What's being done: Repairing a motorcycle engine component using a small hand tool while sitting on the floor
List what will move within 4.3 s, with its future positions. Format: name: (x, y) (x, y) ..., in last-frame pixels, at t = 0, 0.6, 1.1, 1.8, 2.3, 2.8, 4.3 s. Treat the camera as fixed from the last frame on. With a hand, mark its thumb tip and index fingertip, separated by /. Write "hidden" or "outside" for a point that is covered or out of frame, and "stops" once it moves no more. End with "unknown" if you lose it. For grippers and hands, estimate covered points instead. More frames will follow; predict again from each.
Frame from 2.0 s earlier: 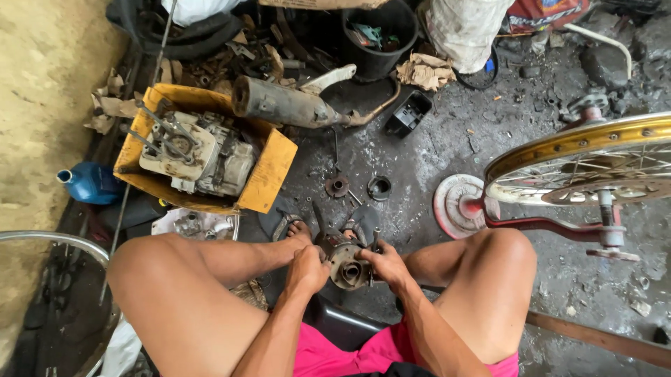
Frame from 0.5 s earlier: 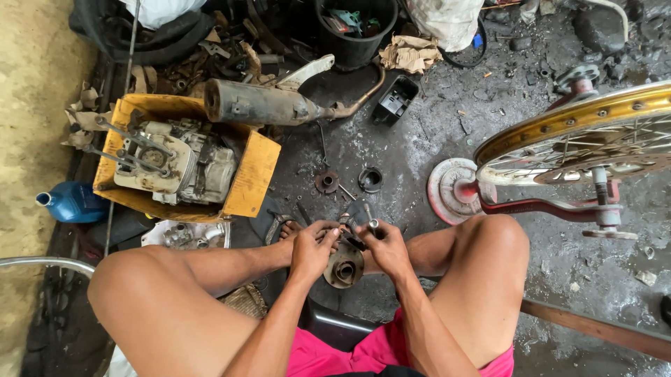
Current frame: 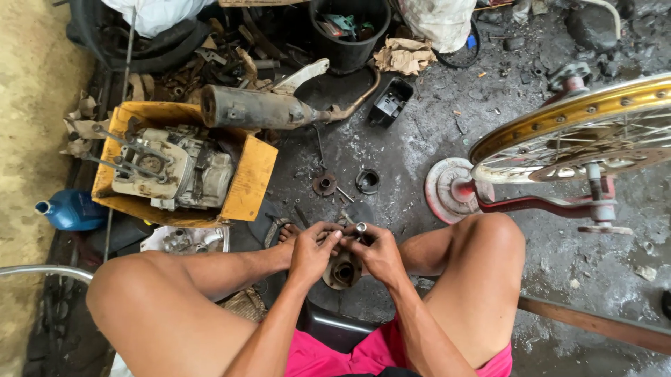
dark motorcycle muffler with round metal end plate: (342, 268) (337, 261) (337, 259) (324, 272) (328, 271) (330, 240) (340, 246)
black muffler end cap: (367, 181) (367, 181) (367, 181) (356, 177) (361, 169) (366, 194) (366, 199)
Y-shaped socket wrench: (360, 228) (387, 225) (386, 215) (374, 175) (382, 162) (396, 180) (385, 197)
left hand: (339, 233)/(344, 226) (316, 254)/(317, 254) (325, 272)/(313, 272) (284, 237)/(278, 243) (297, 239)/(300, 240) (313, 246)/(312, 238) (321, 247)/(321, 234)
right hand: (339, 242)/(339, 232) (365, 227)/(368, 224) (371, 222)/(372, 221) (362, 177)/(371, 175) (372, 167)/(377, 170) (385, 188)/(386, 179) (376, 202)/(380, 200)

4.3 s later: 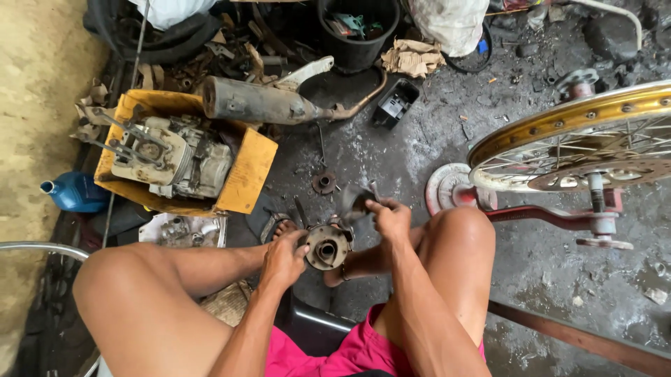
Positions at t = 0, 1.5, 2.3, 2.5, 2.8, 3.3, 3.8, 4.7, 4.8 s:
dark motorcycle muffler with round metal end plate: (326, 246) (317, 261) (309, 250) (310, 246) (312, 247) (309, 243) (319, 242) stops
black muffler end cap: (359, 201) (352, 222) (305, 259) (310, 258) (313, 258) (309, 255) (309, 257) hidden hidden
Y-shaped socket wrench: (377, 200) (383, 220) (319, 241) (360, 228) (385, 234) (381, 242) (356, 292) (393, 204) (393, 204)
left hand: (308, 247)/(309, 233) (293, 277)/(298, 236) (311, 291)/(296, 239) (316, 277)/(300, 237) (311, 263)/(302, 237) (312, 266)/(295, 240) (329, 294)/(334, 288) (288, 226)/(292, 237) (289, 235)/(289, 245)
right hand: (368, 204)/(373, 203) (366, 220)/(370, 215) (312, 260)/(308, 244) (342, 233)/(335, 224) (361, 243)/(362, 234) (350, 252)/(349, 248) (333, 297)/(333, 288) (357, 204)/(362, 202) (355, 202)/(358, 205)

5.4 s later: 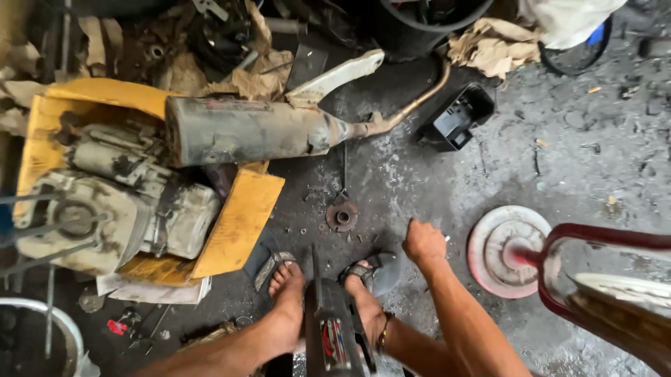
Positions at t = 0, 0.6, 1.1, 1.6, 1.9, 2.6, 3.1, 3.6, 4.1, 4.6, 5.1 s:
dark motorcycle muffler with round metal end plate: (333, 327) outside outside outside outside outside outside outside outside outside outside
left hand: (290, 272)/(287, 262) outside outside outside outside outside outside outside outside outside outside
right hand: (413, 236)/(413, 237) (417, 368)/(427, 362) outside outside outside outside outside outside outside outside outside

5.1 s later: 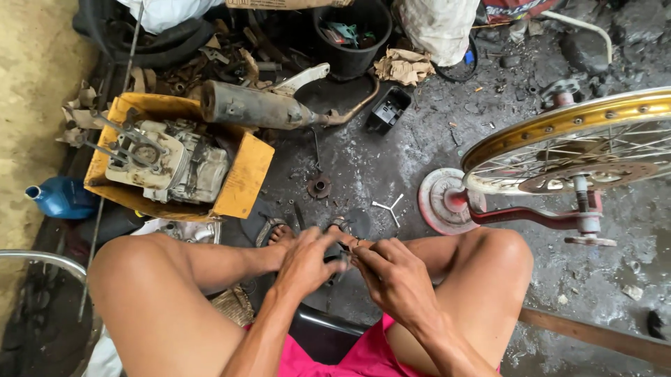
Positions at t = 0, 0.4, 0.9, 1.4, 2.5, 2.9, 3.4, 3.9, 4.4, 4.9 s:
dark motorcycle muffler with round metal end plate: (331, 251) (319, 247) stops
L-shaped hex key: (354, 252) (357, 269) (346, 250) (348, 254) (350, 246) (358, 246) (350, 249) (357, 250) (352, 256) (356, 251)
left hand: (343, 270)/(339, 236) (333, 294)/(308, 239) (324, 277)/(303, 255) (322, 269)/(301, 258) stops
right hand: (353, 262)/(351, 247) (359, 276)/(335, 243) (350, 254)/(357, 254) (353, 259)/(345, 250) (356, 253)/(353, 243) (365, 260)/(363, 258) (356, 256)/(356, 251) (353, 251)/(352, 248) (356, 261)/(341, 249) (363, 237)/(357, 236)

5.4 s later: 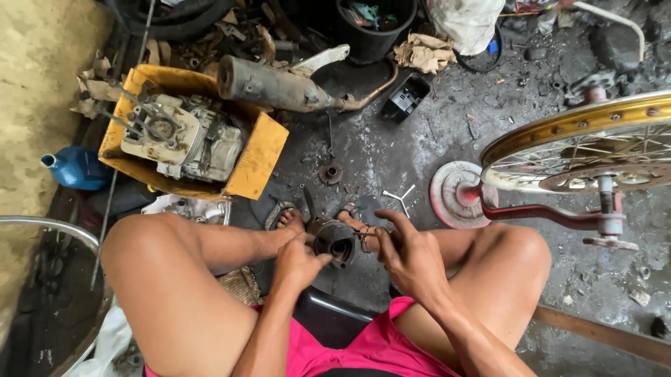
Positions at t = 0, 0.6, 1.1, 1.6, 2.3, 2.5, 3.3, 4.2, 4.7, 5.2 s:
L-shaped hex key: (369, 235) (338, 242) (343, 243) (335, 242) (318, 240) (317, 240) (315, 248) (311, 259) (315, 250) (317, 248)
left hand: (324, 252)/(313, 239) (306, 227)/(303, 218) (304, 228)/(303, 222) (306, 225)/(305, 226) (301, 216)/(300, 217) (306, 218)/(303, 216) (306, 248)/(321, 236) (314, 253)/(317, 236) (330, 244)/(329, 234) (333, 245)/(327, 236)
right hand: (378, 234)/(375, 216) (367, 258)/(358, 243) (365, 258)/(358, 246) (366, 263)/(359, 250) (357, 262)/(348, 248) (351, 257)/(344, 243) (332, 258)/(334, 247) (314, 273)/(311, 252) (324, 255)/(321, 246) (328, 251)/(341, 247)

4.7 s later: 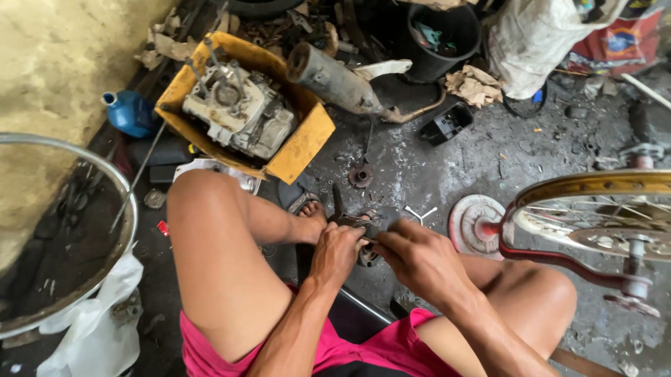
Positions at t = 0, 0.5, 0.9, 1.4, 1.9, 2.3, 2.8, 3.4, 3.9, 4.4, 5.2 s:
L-shaped hex key: (370, 241) (372, 240) (380, 237) (382, 239) (384, 241) (386, 243) hidden hidden (389, 240) hidden hidden
right hand: (379, 247)/(376, 238) (383, 245)/(395, 245) (382, 238)/(390, 234) (372, 257)/(387, 246) (392, 232)/(404, 236) (380, 253)/(395, 253) (387, 220)/(390, 242) (380, 268)/(394, 249) (387, 241)/(394, 239) (379, 263)/(394, 251) (379, 245)/(398, 264)

